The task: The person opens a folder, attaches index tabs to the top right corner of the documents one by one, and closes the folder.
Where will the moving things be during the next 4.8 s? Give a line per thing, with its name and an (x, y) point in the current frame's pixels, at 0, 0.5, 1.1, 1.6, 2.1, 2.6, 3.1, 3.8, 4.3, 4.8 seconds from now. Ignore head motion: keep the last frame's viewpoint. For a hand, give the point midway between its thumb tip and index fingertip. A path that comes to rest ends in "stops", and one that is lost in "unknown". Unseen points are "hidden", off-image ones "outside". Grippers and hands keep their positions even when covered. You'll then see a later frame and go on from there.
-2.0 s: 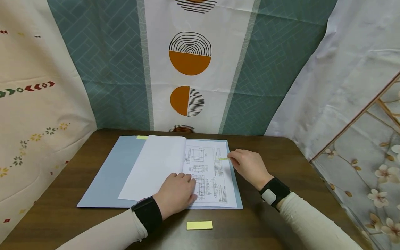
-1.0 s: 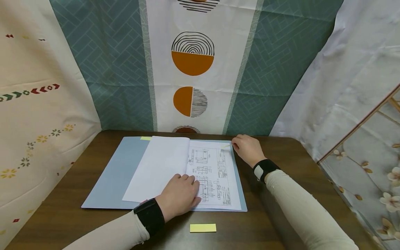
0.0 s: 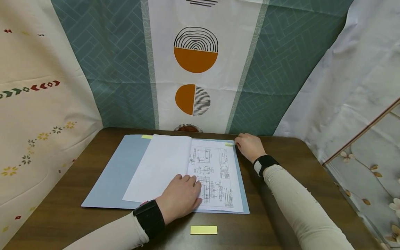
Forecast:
left hand: (197, 194) (197, 194) (197, 194) (198, 195) (198, 195) (198, 191) (220, 162) (231, 155) stops

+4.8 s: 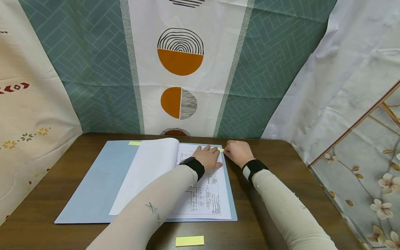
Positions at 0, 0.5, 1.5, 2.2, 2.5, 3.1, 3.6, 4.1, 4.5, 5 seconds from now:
right hand: (223, 152) (223, 152) (223, 152) (223, 152) (223, 152) (223, 154) (224, 156) (224, 165) (223, 171) (222, 180)

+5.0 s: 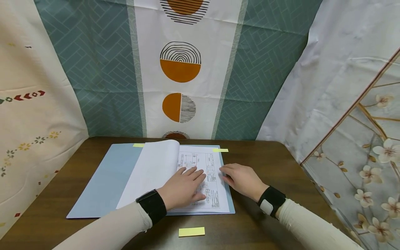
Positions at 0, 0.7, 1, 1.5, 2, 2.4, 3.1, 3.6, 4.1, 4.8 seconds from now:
yellow index tab: (220, 150) (220, 150) (220, 150) (220, 150) (220, 150) (220, 150) (220, 150) (220, 150) (220, 150) (208, 134)
technical drawing sheet: (202, 176) (202, 176) (202, 176) (202, 176) (202, 176) (202, 176) (201, 177) (201, 177) (201, 176) (197, 168)
left hand: (203, 187) (203, 204) (202, 207) (202, 208) (203, 209) (205, 210) (209, 209) (208, 208) (207, 202) (182, 188)
right hand: (220, 176) (223, 187) (224, 192) (227, 201) stops

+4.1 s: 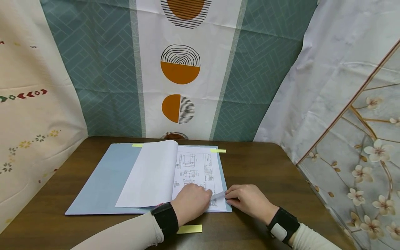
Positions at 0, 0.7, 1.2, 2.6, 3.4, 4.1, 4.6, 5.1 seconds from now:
yellow index tab: (218, 151) (207, 134) (171, 126) (137, 145) stops
technical drawing sheet: (199, 174) (196, 167) (178, 166) (153, 172) stops
left hand: (205, 200) (181, 186) (159, 186) (146, 196) (160, 196) (163, 194) (164, 193) (175, 205)

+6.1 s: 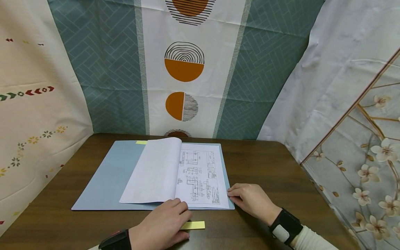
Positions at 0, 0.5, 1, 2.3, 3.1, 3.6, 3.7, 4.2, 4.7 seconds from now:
yellow sticky tab pad: (193, 225) (193, 225) (194, 225) (199, 191) (201, 182) (201, 182) (201, 182) (201, 183) (203, 186)
left hand: (188, 231) (186, 230) (184, 229) (192, 194) (194, 185) (194, 184) (194, 185) (195, 186) (196, 189)
right hand: (228, 199) (228, 199) (228, 199) (227, 197) (205, 185) stops

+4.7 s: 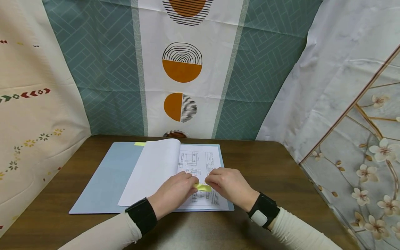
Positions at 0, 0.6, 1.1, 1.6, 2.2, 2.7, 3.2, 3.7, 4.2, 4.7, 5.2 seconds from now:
yellow sticky tab pad: (202, 187) (201, 192) (198, 193) (195, 194) (195, 208) (195, 221) (194, 225) stops
yellow index tab: (201, 185) (201, 184) (203, 182) (207, 180) (208, 180) (208, 181) (208, 181) (208, 180) (209, 179) (210, 178) (212, 171)
left hand: (195, 191) (195, 193) (192, 194) (189, 195) (189, 210) (188, 223) (184, 230) (184, 230) (192, 202) (188, 184) (184, 181)
right hand: (206, 186) (205, 184) (209, 182) (214, 180) (216, 181) (216, 181) (216, 181) (217, 181) (217, 181) (218, 179) (219, 173)

